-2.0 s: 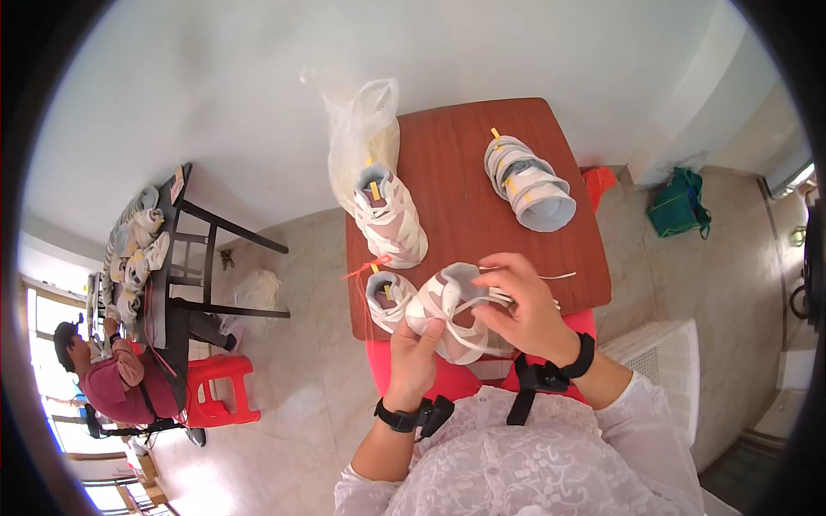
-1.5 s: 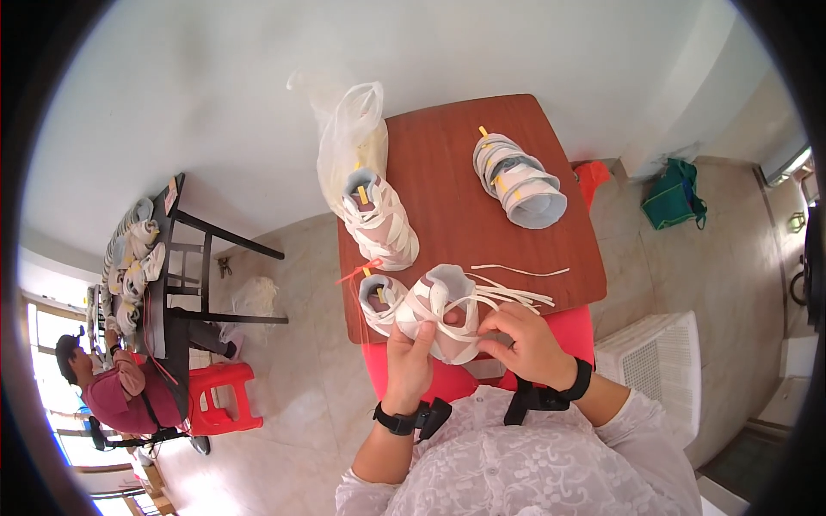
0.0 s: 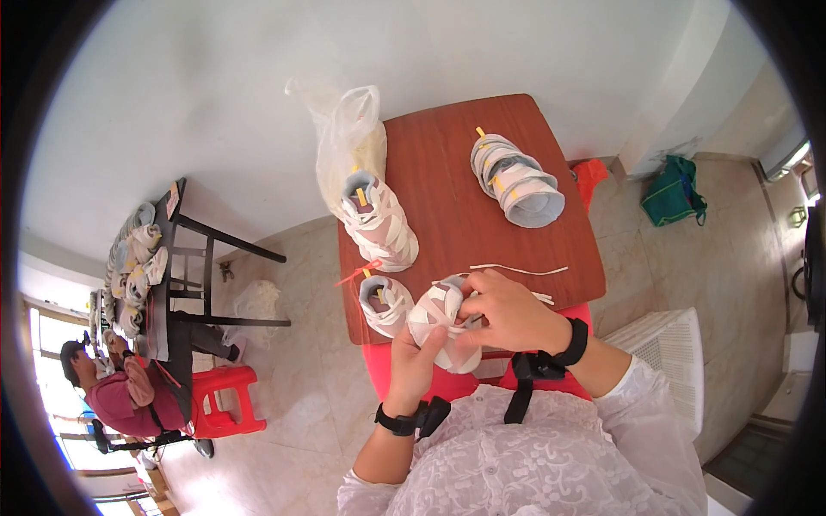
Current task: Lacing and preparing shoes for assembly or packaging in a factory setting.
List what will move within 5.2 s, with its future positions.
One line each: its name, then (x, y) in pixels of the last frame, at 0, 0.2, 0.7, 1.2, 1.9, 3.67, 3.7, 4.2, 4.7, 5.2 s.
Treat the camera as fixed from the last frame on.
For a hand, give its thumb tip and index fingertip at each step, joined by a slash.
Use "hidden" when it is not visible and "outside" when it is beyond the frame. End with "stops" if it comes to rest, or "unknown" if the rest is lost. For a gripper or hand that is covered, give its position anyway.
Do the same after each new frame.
white shoelace: (454, 317) (449, 316) (454, 325) (453, 327) (455, 321) (466, 330) (466, 330) (473, 338) (470, 338) (477, 335)
left hand: (439, 328)/(442, 310) (437, 328)/(438, 312) (427, 321)/(425, 304) (434, 326)/(435, 306) (442, 328)/(442, 307) (433, 330)/(428, 308) (432, 330)/(428, 309) (477, 356)/(466, 323) (469, 344)/(461, 329) (476, 346)/(466, 326)
right hand: (460, 336)/(465, 318) (461, 329)/(472, 322) (466, 326)/(470, 342) (459, 320)/(462, 315) (462, 323)/(466, 319) (484, 334)/(485, 334) (485, 334)/(484, 333) (482, 334)/(484, 332) (483, 341)/(487, 336) (486, 345)/(497, 338)

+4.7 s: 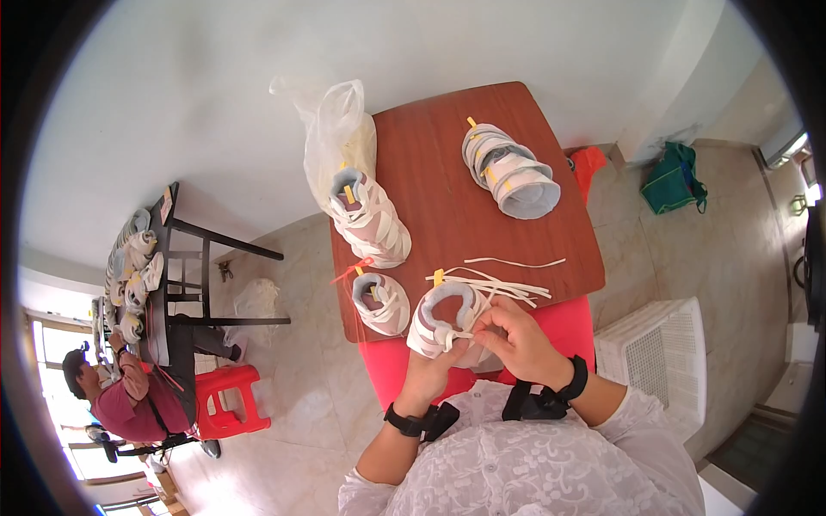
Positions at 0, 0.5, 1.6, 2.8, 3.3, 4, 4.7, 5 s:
white and pink sneaker upper: (448, 320) (451, 321) (451, 324) (435, 327) (442, 329) (425, 323) stops
white shoelace: (463, 335) (472, 333) (475, 335) (461, 336) (465, 345) (439, 329) (435, 333) (446, 335)
green-handled lacing awl: hidden hidden (508, 336) (494, 342) (500, 344) (492, 326) (464, 339) (464, 337)
left hand: (464, 341)/(455, 326) (471, 344)/(460, 322) (474, 343)/(458, 315) (460, 342)/(442, 321) (470, 361)/(453, 321) (446, 341)/(420, 310) (444, 337)/(422, 318) (451, 341)/(429, 317)
right hand: (477, 338)/(481, 333) (480, 342)/(492, 335) (484, 343)/(494, 337) (474, 344)/(478, 338) (485, 354)/(489, 349) (496, 337)/(492, 322) (484, 353)/(476, 339) (491, 357)/(487, 348)

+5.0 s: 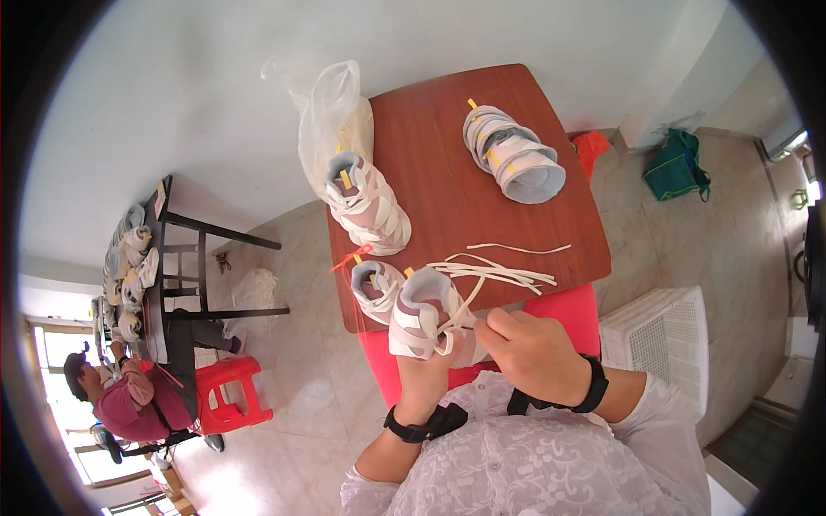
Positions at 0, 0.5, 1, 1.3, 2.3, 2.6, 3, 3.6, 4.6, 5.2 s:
white and pink sneaker upper: (427, 313) (449, 312) (457, 305) (455, 302) (443, 290) (444, 291) (436, 284) (455, 304) (465, 289) (466, 306)
white shoelace: (449, 325) (463, 330) (472, 336) (477, 327) (469, 316) (466, 316) (459, 306) (472, 338) (481, 308) (487, 331)
green-handled lacing awl: (469, 328) hidden hidden hidden hidden hidden hidden hidden (503, 302) (495, 320)
left hand: (455, 331)/(431, 306) (471, 330)/(461, 311) (476, 333)/(465, 298) (470, 324)/(465, 289) (471, 312)/(455, 283) (466, 311)/(450, 281) (451, 298)/(436, 274) (478, 326)/(460, 289) (460, 315)/(450, 290) (475, 340)/(448, 285)
right hand: (497, 348)/(493, 338) (494, 340)/(495, 333) (489, 338)/(482, 328) (482, 329)/(480, 315) (484, 323)/(486, 312) (478, 321)/(477, 313) (486, 316)/(487, 309) (498, 311)/(486, 303) (493, 308)/(483, 298) (487, 334)/(476, 327)

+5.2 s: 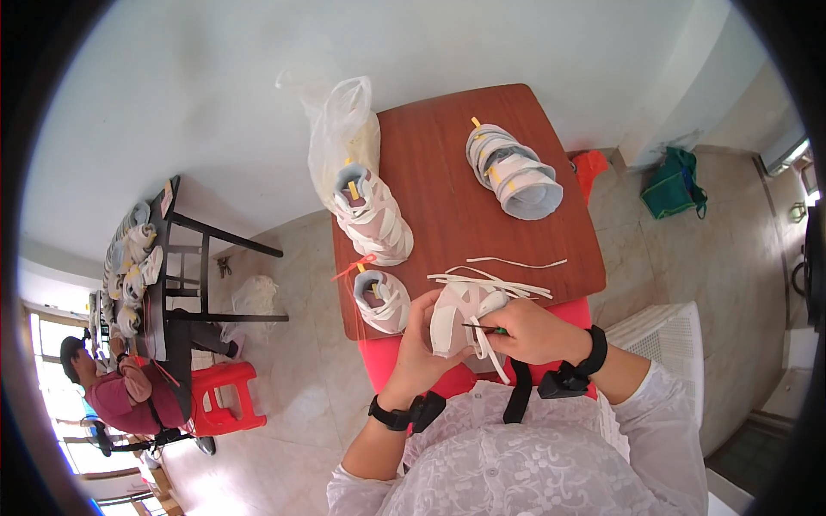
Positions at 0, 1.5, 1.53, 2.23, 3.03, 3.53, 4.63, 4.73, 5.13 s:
white and pink sneaker upper: (465, 315) (466, 311) (466, 311) (460, 316) (456, 321) (460, 324) (454, 314) (438, 307) (457, 310)
white shoelace: (484, 339) (486, 334) (488, 334) (480, 335) (468, 321) (469, 333) (463, 325) (461, 313) (481, 311)
green-handled lacing awl: (492, 329) (480, 313) (482, 312) (494, 317) (506, 309) (506, 305) (491, 325) (513, 317) (507, 328)
left hand: (472, 348)/(447, 294) (473, 341)/(453, 309) (472, 341)/(452, 310) (467, 347)/(448, 314) (444, 351)/(426, 312) (456, 341)/(441, 299) (448, 335)/(424, 311) (440, 334)/(408, 307) (452, 345)/(403, 293)
right hand: (484, 342)/(473, 335) (485, 329)/(486, 324) (487, 324)/(488, 318) (482, 333)/(481, 328) (498, 331)/(479, 300) (495, 334)/(484, 319) (470, 338)/(481, 321) (475, 333)/(490, 309) (486, 330)/(479, 320)

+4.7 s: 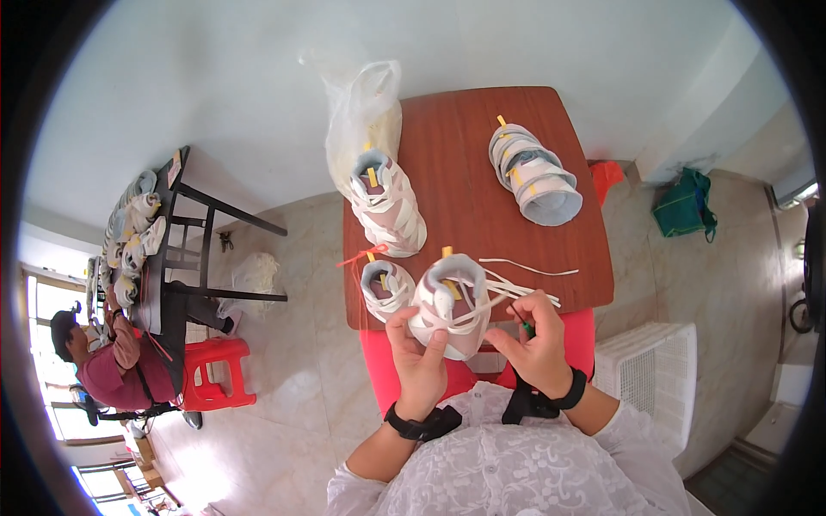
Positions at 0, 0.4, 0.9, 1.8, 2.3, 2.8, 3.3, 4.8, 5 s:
white and pink sneaker upper: (450, 306) (469, 310) (467, 303) (467, 324) (461, 321) (461, 319) (464, 318) stops
white shoelace: (472, 313) (494, 315) (490, 311) (499, 331) (487, 334) (491, 326) (484, 334) (467, 323) (466, 323)
green-handled lacing awl: (525, 324) (518, 333) (529, 321) (549, 296) (537, 313) (542, 304) (506, 314) (486, 335) (494, 334)
left hand: (450, 333)/(419, 302) (462, 346)/(416, 288) (455, 334)/(443, 301) (469, 352)/(469, 326) (462, 351)/(460, 324) (459, 348)/(459, 321) (467, 350)/(464, 324) (461, 333)/(458, 308) (459, 332)/(456, 308)
right hand: (485, 336)/(503, 313) (497, 333)/(490, 322) (494, 330)/(485, 319) (526, 304)/(524, 283) (514, 324)/(509, 307) (516, 312)/(520, 304) (502, 319)/(504, 305) (480, 338)/(482, 327) (480, 340)/(481, 329)

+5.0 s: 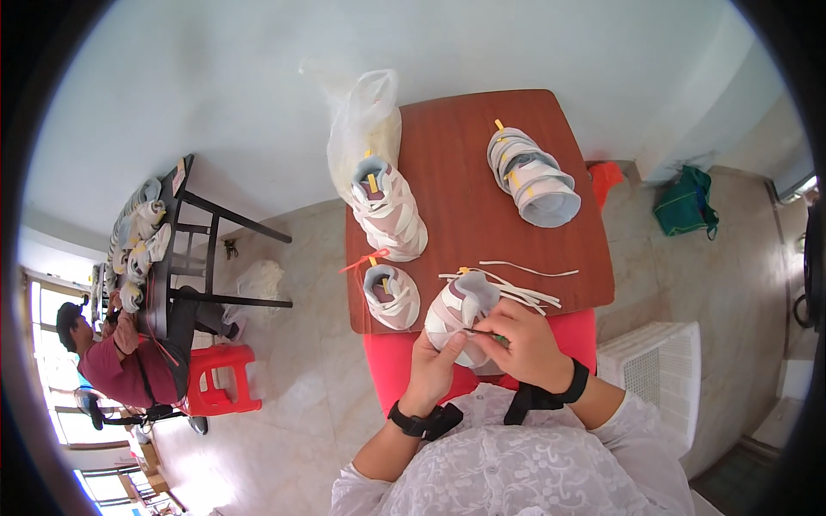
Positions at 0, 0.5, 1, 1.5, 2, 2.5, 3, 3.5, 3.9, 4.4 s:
white and pink sneaker upper: (461, 315) (455, 313) (457, 315) (465, 325) (465, 328) (458, 319) (460, 318) (461, 328) (467, 334) (460, 318)
green-handled lacing awl: (492, 335) (491, 346) (484, 350) (491, 332) (493, 331) (521, 322) (506, 327) (501, 329) (497, 330) (493, 332)
left hand: (458, 335)/(455, 310) (469, 343)/(450, 312) (470, 345)/(456, 317) (475, 350)/(476, 331) (470, 348)/(473, 331) (448, 341)/(447, 314) (455, 342)/(457, 317) (464, 348)/(466, 327) (472, 355)/(477, 341) (449, 328)/(450, 305)
right hand: (478, 341)/(479, 330) (493, 345)/(492, 338) (487, 347)/(484, 340) (482, 342)/(478, 333) (484, 337)/(485, 325) (503, 325)/(507, 315) (491, 334)/(486, 319) (473, 330)/(467, 311) (477, 341)/(471, 324) (479, 332)/(477, 325)

